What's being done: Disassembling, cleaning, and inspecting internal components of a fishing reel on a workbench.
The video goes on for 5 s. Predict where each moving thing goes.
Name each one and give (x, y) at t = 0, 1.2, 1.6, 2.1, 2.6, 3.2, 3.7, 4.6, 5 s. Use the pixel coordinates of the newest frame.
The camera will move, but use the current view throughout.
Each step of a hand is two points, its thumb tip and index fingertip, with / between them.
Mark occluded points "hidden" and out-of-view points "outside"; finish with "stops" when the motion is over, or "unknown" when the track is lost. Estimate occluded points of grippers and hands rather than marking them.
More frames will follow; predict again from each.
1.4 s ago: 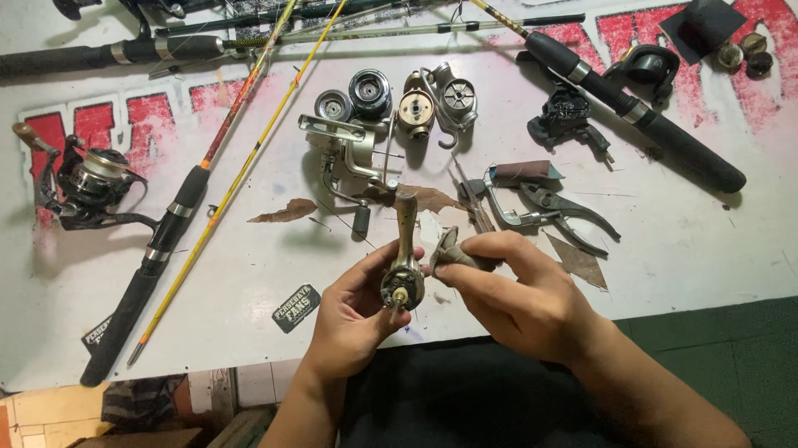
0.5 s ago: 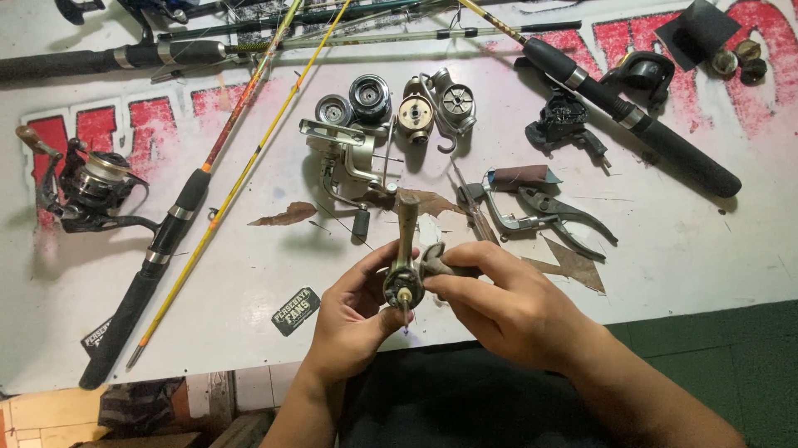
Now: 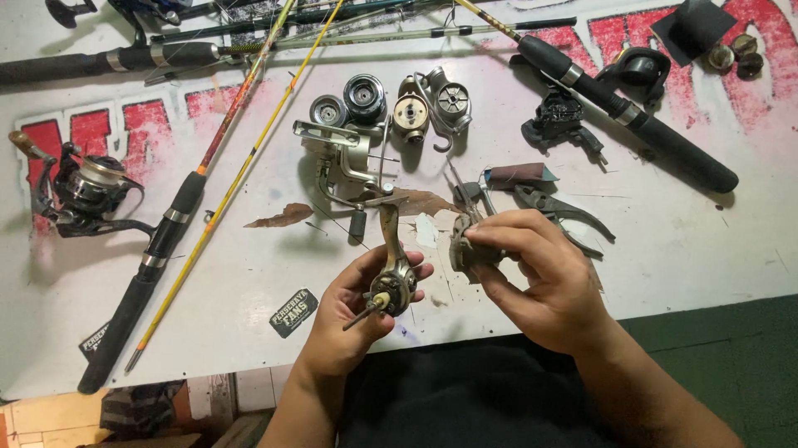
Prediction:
metallic fishing reel body with shaft: (393, 284) (374, 288) (371, 281) (381, 282) (380, 283) (406, 292) (412, 290) (385, 273) (394, 274)
crumpled grey cleaning rag: (469, 246) (474, 230) (462, 231) (435, 258) (431, 264) (437, 266) (438, 277) (473, 239) (437, 258)
left hand: (395, 321)/(400, 245) (347, 330)/(383, 250) (330, 309)/(383, 245) (350, 312)/(383, 247) (336, 313)/(391, 248) (420, 338)/(400, 258) (424, 330)/(406, 257) (408, 301)/(375, 243) (413, 304)/(386, 244)
right hand: (478, 274)/(472, 235) (489, 250)/(484, 222) (473, 265)/(477, 239) (450, 291)/(447, 263) (445, 290)/(437, 262) (452, 286)/(441, 270) (439, 292)/(421, 287) (488, 274)/(473, 234) (457, 279)/(438, 256)

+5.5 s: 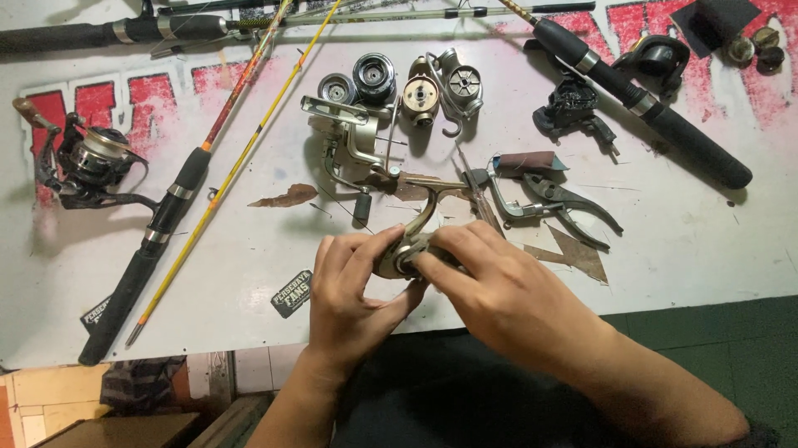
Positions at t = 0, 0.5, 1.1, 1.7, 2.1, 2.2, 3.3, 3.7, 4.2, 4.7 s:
crumpled grey cleaning rag: (438, 255) (438, 256) (442, 256) (456, 254) (479, 238) (481, 234) (434, 255) (444, 230) (448, 242) (461, 236)
left hand: (420, 284)/(399, 227) (428, 288)/(410, 230) (431, 291)/(414, 233) (423, 289)/(401, 229) (424, 293)/(395, 229) (421, 306)/(391, 232) (418, 302)/(383, 221) (390, 260)/(382, 227) (388, 264)/(386, 240) (381, 255)/(384, 239)
right hand: (445, 279)/(419, 257) (443, 279)/(411, 257) (443, 278)/(421, 255) (472, 280)/(457, 243) (497, 271)/(483, 224) (505, 271)/(486, 222) (436, 292)/(437, 254) (443, 263)/(446, 225) (448, 248)/(445, 230) (443, 249)/(453, 221)

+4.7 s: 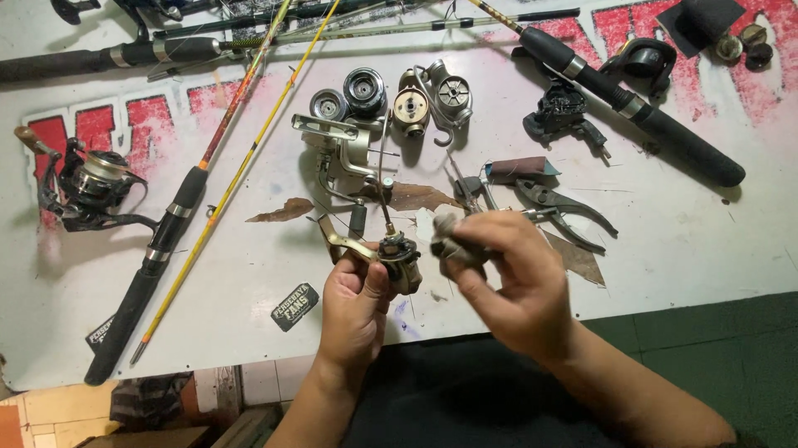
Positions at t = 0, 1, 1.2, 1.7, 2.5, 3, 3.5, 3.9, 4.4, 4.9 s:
metallic fishing reel body with shaft: (394, 260) (383, 259) (384, 259) (400, 268) (397, 259) (393, 272) (386, 270) (386, 272) (397, 277) (393, 276)
crumpled grey cleaning rag: (454, 245) (431, 243) (416, 256) (437, 255) (430, 266) (458, 232) (462, 239) (458, 242) (428, 246) (452, 239)
left hand: (378, 265)/(382, 248) (358, 259)/(385, 254) (363, 259)/(385, 257) (376, 275)/(398, 245) (408, 293)/(390, 240) (398, 305)/(387, 250) (353, 293)/(375, 245) (347, 287)/(378, 247) (365, 299)/(386, 251) (357, 298)/(381, 250)
right hand: (437, 258)/(446, 231) (445, 264)/(433, 246) (429, 279)/(411, 261) (449, 269)/(431, 245) (436, 298)/(417, 262) (459, 269)/(461, 224) (461, 272)/(473, 234) (457, 272)/(468, 235) (430, 267)/(433, 241) (457, 261)/(457, 232)

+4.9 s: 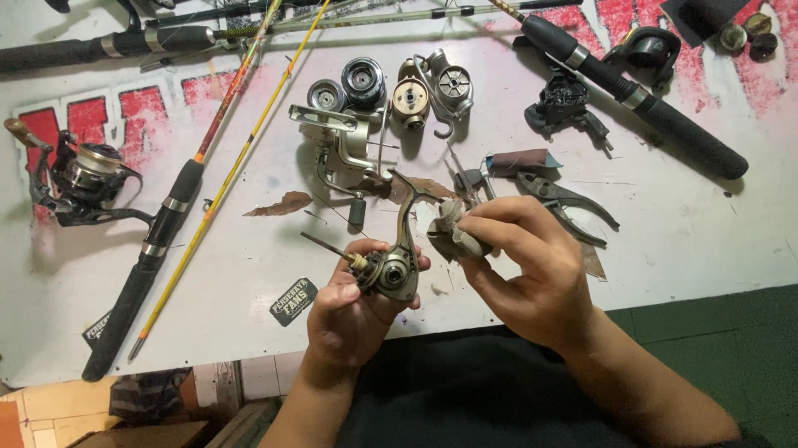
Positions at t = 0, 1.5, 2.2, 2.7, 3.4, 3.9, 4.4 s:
metallic fishing reel body with shaft: (393, 270) (381, 262) (395, 275) (388, 264) (402, 274) (391, 267) (378, 261)
crumpled grey cleaning rag: (454, 233) (477, 229) (434, 260) (443, 271) (442, 244) (463, 241) (449, 260)
left hand: (356, 292)/(381, 244) (349, 286)/(371, 237) (366, 293)/(389, 247) (351, 279)/(382, 238) (370, 286)/(399, 242) (350, 274)/(391, 238) (340, 265)/(377, 233)
right hand: (459, 255)/(459, 225) (482, 261)/(484, 225) (428, 278)/(428, 252) (455, 294)/(440, 267) (443, 266)/(438, 243) (463, 269)/(465, 238) (457, 287)/(452, 266)

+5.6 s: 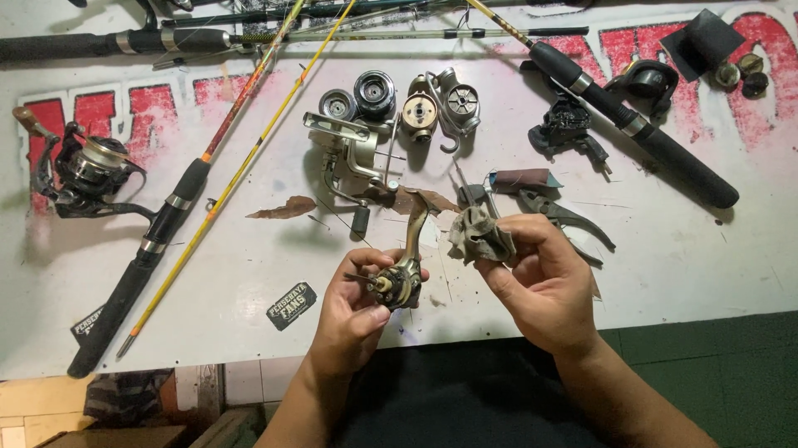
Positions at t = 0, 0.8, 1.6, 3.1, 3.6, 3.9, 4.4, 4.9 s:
metallic fishing reel body with shaft: (398, 281) (415, 294) (403, 292) (397, 300) (401, 303) (402, 301) (414, 306) (427, 299)
crumpled grey cleaning rag: (480, 236) (435, 261) (471, 245) (472, 253) (471, 256) (467, 258) (438, 271) (469, 274)
left hand: (383, 315)/(387, 262) (420, 334)/(413, 251) (402, 325)/(410, 254) (393, 339)/(408, 250) (390, 339)/(412, 257) (381, 330)/(413, 262) (407, 340)/(420, 266) (430, 342)/(424, 256)
right hand: (482, 270)/(491, 234) (446, 290)/(436, 263) (483, 265)/(474, 243) (476, 278)/(478, 253) (475, 284)/(476, 252) (471, 286)/(472, 256) (451, 298)/(439, 275) (479, 296)/(466, 274)

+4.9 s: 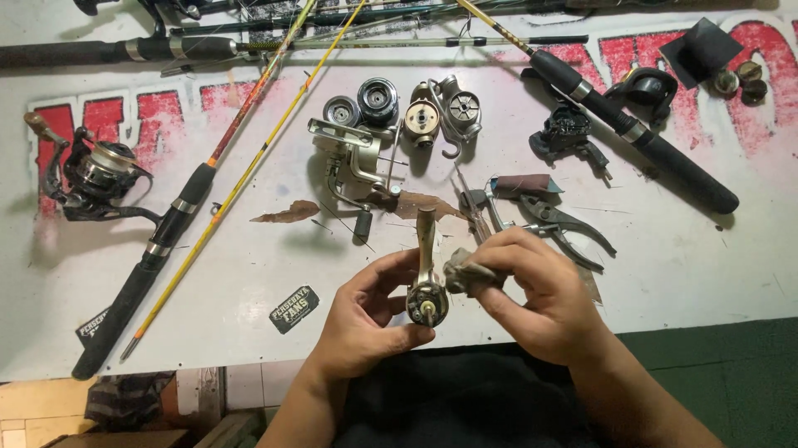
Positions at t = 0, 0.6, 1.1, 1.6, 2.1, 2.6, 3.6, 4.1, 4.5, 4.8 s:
metallic fishing reel body with shaft: (426, 297) (425, 297) (429, 294) (428, 298) (419, 285) (412, 258) (409, 259) (400, 258) (397, 272) (400, 276)
crumpled grey cleaning rag: (468, 273) (453, 274) (456, 285) (460, 265) (474, 254) (449, 254) (430, 269) (467, 251) (459, 244) (444, 272)
left hand: (429, 341)/(422, 255) (430, 336)/(419, 257) (437, 336)/(430, 263) (432, 337)/(426, 262) (431, 323)/(410, 250) (410, 283)/(391, 234) (415, 289)/(393, 275) (407, 288)/(378, 277) (392, 300)/(366, 275) (390, 301)/(370, 271)
right hand: (478, 294)/(465, 273) (465, 297)/(450, 278) (461, 309)/(438, 304) (475, 289)/(448, 280) (487, 273)/(470, 245) (447, 278)/(440, 254) (432, 289)/(421, 271) (470, 271)/(464, 251) (461, 264)/(452, 248) (445, 294)/(438, 281)

